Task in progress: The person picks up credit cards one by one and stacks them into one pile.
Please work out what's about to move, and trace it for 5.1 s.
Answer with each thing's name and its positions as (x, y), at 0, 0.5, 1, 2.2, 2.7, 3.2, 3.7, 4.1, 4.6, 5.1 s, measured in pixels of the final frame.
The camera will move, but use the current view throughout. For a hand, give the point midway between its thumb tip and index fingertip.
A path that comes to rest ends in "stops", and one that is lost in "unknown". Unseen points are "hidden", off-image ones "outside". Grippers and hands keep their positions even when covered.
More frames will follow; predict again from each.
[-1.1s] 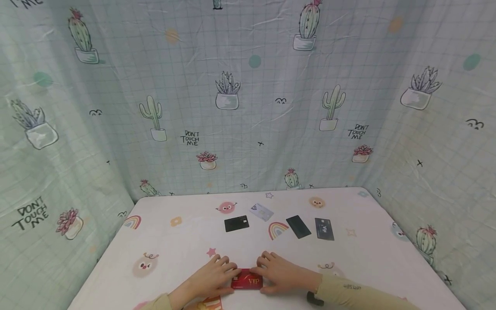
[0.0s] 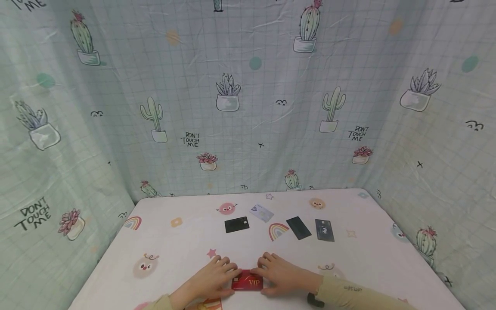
left hand: (238, 284) (238, 284) (237, 283) (233, 269) (231, 260) (230, 252) (228, 246) (226, 242) (225, 237) (222, 233)
right hand: (252, 284) (254, 284) (255, 281) (255, 263) (253, 253) (251, 248) (250, 242) (247, 238) (245, 235) (243, 228)

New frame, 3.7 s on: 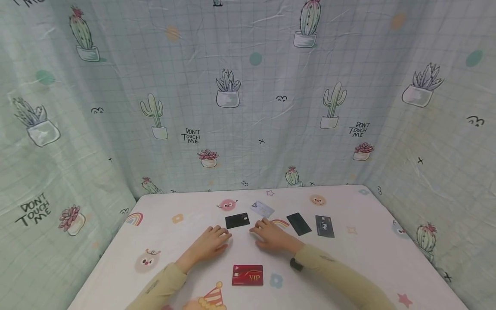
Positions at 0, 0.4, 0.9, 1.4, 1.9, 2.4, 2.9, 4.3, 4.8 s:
left hand: (228, 242) (226, 238) (225, 233) (223, 229) (223, 226) (225, 225) (227, 224) stops
right hand: (250, 238) (247, 234) (245, 231) (243, 224) stops

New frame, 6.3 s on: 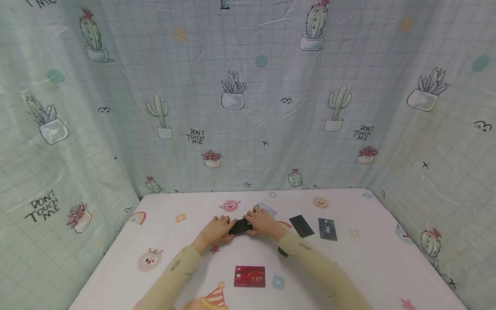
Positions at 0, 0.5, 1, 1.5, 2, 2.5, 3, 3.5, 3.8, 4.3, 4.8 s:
black credit card with chip: (241, 226) (241, 229) (241, 231) (241, 234) (241, 237) (242, 241) (243, 245) (244, 248) (244, 251) (246, 258) (249, 263)
left hand: (233, 229) (234, 232) (234, 234) (234, 237) (234, 241) (234, 245) (235, 248) (236, 252) (236, 255) (238, 261) (239, 266)
right hand: (243, 226) (244, 229) (244, 231) (244, 234) (245, 238) (246, 242) (248, 246) (250, 251) (251, 253) (253, 259) (256, 265)

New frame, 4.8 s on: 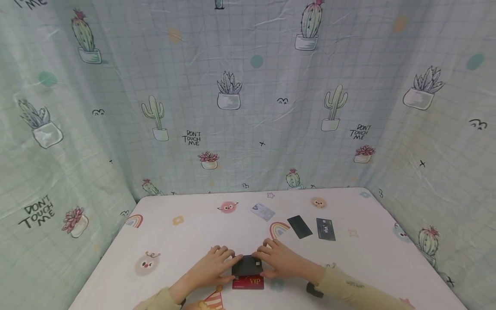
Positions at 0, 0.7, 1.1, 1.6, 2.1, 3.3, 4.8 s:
black credit card with chip: (246, 265) (249, 273) (248, 277) stops
left hand: (237, 269) (239, 276) stops
right hand: (254, 266) (256, 274) (254, 279) (254, 280) (254, 280) (254, 282) (257, 278)

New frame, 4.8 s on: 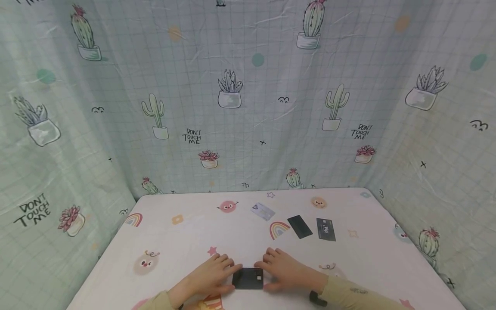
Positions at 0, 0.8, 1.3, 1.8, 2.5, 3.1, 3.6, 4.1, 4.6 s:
left hand: (237, 278) (233, 263) (234, 255) (238, 248) (243, 233) (247, 224) (248, 216) stops
right hand: (257, 278) (267, 262) (272, 254) (277, 244) (277, 231) (274, 223) (270, 219) (267, 217) (264, 215)

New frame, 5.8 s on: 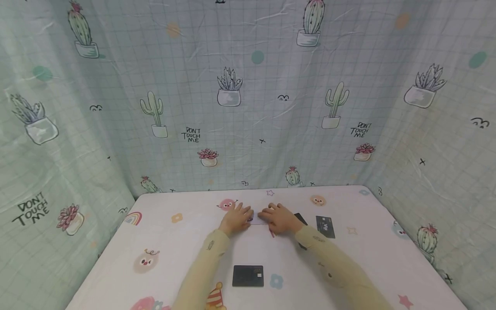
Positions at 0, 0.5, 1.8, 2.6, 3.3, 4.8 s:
pale lavender credit card: (260, 218) (259, 219) (259, 219) (257, 218) (257, 220) (252, 234)
left hand: (250, 219) (251, 222) (251, 221) (249, 220) (247, 222) (242, 237)
right hand: (262, 220) (264, 221) (264, 221) (262, 220) (261, 222) (257, 236)

